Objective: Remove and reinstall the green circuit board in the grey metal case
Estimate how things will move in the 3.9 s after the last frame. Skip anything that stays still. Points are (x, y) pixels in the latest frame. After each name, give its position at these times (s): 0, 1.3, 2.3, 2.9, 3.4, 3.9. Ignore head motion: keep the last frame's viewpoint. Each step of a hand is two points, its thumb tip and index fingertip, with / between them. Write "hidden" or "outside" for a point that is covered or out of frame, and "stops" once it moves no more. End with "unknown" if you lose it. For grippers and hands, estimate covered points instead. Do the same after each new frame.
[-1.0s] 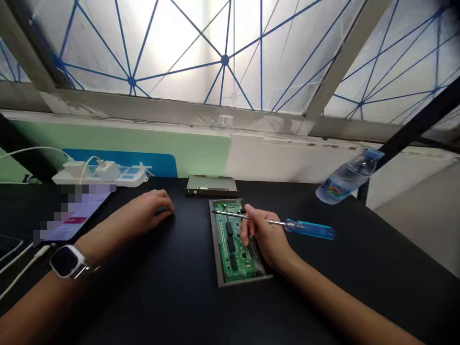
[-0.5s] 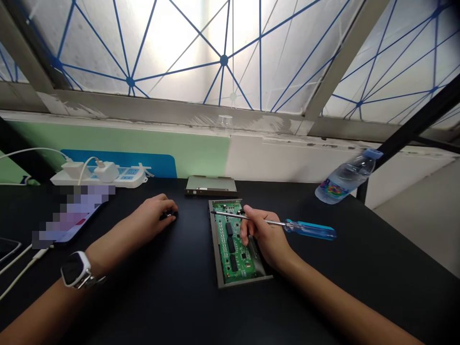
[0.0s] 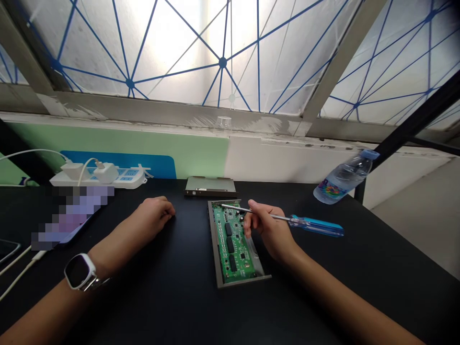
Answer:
blue-handled screwdriver: (291, 220) (337, 207) (308, 204) (244, 159) (245, 166) (242, 167)
grey metal case with green circuit board: (235, 243) (234, 263) (233, 257) stops
left hand: (168, 214)/(172, 219) (256, 234)/(249, 235) (206, 210)/(212, 212) stops
right hand: (247, 201)/(256, 226) (283, 197)/(286, 210) (257, 199)/(269, 211) (232, 176)/(239, 176) (231, 181)/(238, 183) (229, 181)/(238, 182)

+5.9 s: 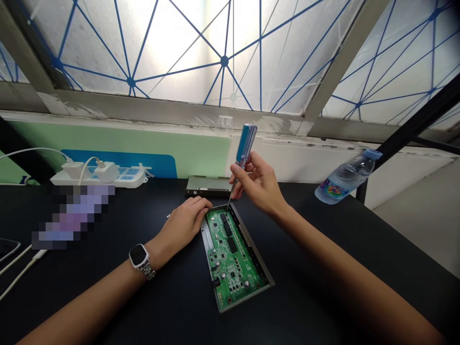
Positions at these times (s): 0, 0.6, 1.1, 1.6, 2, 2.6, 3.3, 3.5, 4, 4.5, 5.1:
right hand: (230, 166)/(239, 171) (229, 166)/(246, 168) (230, 171)/(240, 168) (232, 174)/(232, 177) (225, 193)/(236, 192) (228, 193)/(224, 193) (225, 190)/(226, 186) (228, 189)/(227, 184) (225, 187)/(232, 184) (223, 186)/(228, 184) (222, 186)/(226, 187)

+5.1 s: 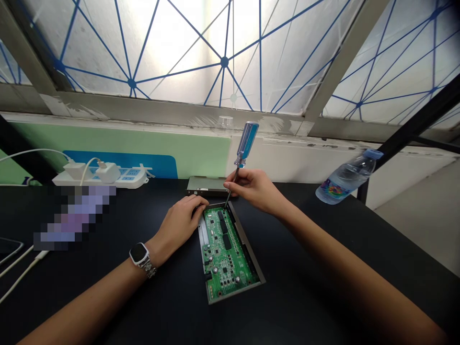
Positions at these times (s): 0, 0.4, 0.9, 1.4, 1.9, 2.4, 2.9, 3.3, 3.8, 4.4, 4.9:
blue-handled screwdriver: (239, 163) (237, 159) (235, 160) (240, 161) (252, 162) (248, 163) (247, 166) (244, 172) (255, 168) (249, 171) (247, 166)
grey metal case with green circuit board: (228, 250) (223, 243) (227, 240) stops
small black screw: hidden hidden hidden hidden (215, 203) (210, 206) (204, 205) (198, 199) (172, 204) (174, 219) (176, 218)
left hand: (203, 205)/(209, 207) (205, 201)/(210, 203) (204, 200)/(209, 202) (204, 201)/(205, 201) (210, 212)/(209, 209) (208, 209)/(209, 212) (200, 209)/(202, 210) (195, 204)/(197, 207) (168, 203)/(169, 207) (168, 214)/(169, 219) (199, 219)/(203, 203)
right hand: (223, 187)/(227, 188) (227, 178)/(226, 177) (225, 179)/(225, 177) (229, 179)/(227, 177) (235, 173)/(239, 169) (230, 173)/(235, 174) (232, 170)/(236, 172) (230, 171)/(234, 178) (242, 163)/(245, 170) (236, 169)/(238, 175) (230, 170)/(232, 176)

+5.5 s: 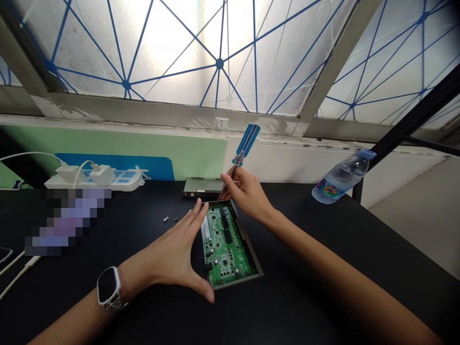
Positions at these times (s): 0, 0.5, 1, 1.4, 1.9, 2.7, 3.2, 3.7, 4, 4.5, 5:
blue-handled screwdriver: (236, 163) (234, 162) (229, 161) (229, 161) (228, 160) (225, 161) (224, 161) (225, 163) (224, 164) stops
grey metal case with green circuit board: (229, 243) (238, 244) (237, 244) (237, 244) (238, 244) (238, 244) (238, 244) (237, 244) (241, 244) (247, 239) (240, 244)
left hand: (211, 301)/(207, 203) (221, 298)/(213, 204) (214, 230)/(208, 200) (214, 234)/(208, 201) (213, 237)/(209, 201) unknown
right hand: (220, 174)/(224, 182) (221, 174)/(225, 181) (219, 175)/(221, 181) (218, 173)/(222, 181) (216, 173)/(220, 181) (214, 178)/(215, 182) (213, 176)/(216, 181) (215, 165)/(229, 166) (215, 165)/(226, 169) (214, 165)/(224, 169) (218, 164)/(215, 168)

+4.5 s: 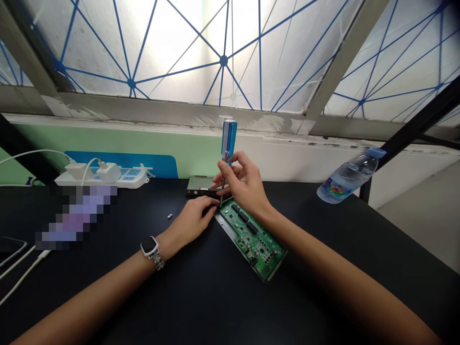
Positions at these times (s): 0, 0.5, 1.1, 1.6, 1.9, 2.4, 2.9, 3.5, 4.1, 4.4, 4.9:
left hand: (217, 207)/(222, 204) (214, 202)/(221, 201) (225, 193)/(230, 195) (225, 194)/(227, 193) (221, 196)/(228, 195) (222, 195)/(226, 195) (222, 196)/(223, 193) (227, 194)/(230, 194) (222, 195)/(223, 193) (228, 194)/(228, 196) (221, 195)/(222, 194)
right hand: (217, 163)/(227, 167) (221, 162)/(218, 167) (216, 174)/(217, 162) (218, 186)/(220, 191) (219, 187)/(217, 191) (219, 186)/(211, 191) (219, 187)/(218, 190) (216, 190)/(213, 191) (216, 189)/(214, 190) (215, 188)/(213, 190) (216, 185)/(217, 187)

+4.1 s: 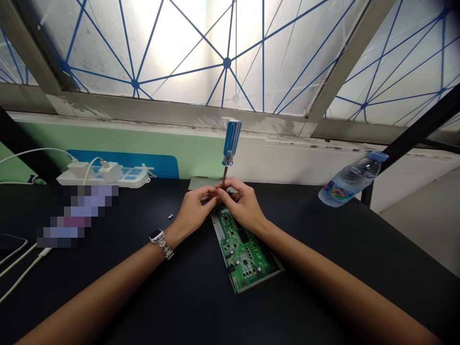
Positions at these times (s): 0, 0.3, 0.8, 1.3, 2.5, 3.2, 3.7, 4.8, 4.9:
blue-handled screwdriver: (227, 162) (231, 165) (229, 163) (230, 164) (230, 164) (227, 164) (232, 164) (269, 196) (270, 196)
left hand: (224, 196)/(225, 194) (230, 195)/(230, 197) (223, 196)/(224, 195) (230, 196)/(229, 197) (225, 198)/(226, 195) (223, 198)/(223, 199) (214, 207)/(221, 207) (219, 217)/(220, 217) (219, 216)/(221, 218)
right hand: (219, 190)/(217, 191) (217, 189)/(215, 191) (218, 186)/(220, 188) (218, 187)/(222, 186) (219, 186)/(214, 180) (221, 185)/(216, 182) (222, 186)/(218, 186) (251, 199)/(265, 195) (251, 200)/(264, 196)

